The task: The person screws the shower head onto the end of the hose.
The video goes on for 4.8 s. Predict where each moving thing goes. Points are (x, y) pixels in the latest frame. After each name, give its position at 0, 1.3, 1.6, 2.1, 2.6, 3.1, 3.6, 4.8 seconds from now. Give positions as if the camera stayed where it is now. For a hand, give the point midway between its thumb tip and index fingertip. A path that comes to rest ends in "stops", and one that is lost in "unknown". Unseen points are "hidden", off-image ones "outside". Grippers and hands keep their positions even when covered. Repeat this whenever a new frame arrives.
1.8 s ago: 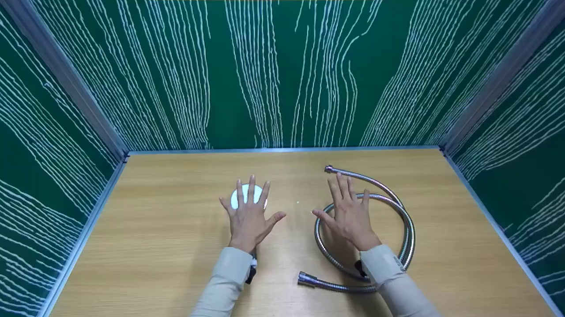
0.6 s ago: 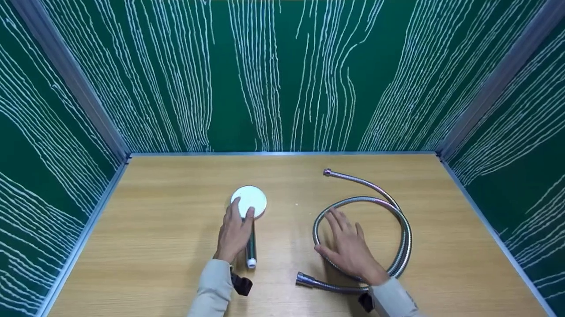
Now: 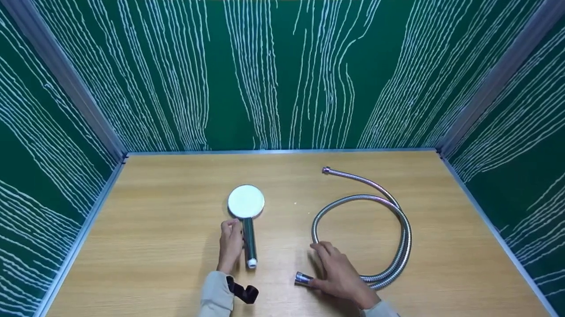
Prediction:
chrome shower head with white face: (247, 213) (242, 211) (240, 214) (233, 224) (223, 240) (219, 249) (221, 245) (228, 248)
coiled metal shower hose: (405, 224) (402, 221) (402, 221) (400, 222) (399, 222) (398, 222) (398, 219) (398, 211)
left hand: (249, 218) (263, 224) (260, 228) (259, 238) (254, 248) (255, 252) (259, 249) (262, 254)
right hand: (320, 261) (316, 274) (314, 270) (305, 270) (301, 271) (298, 272) (301, 265) (307, 267)

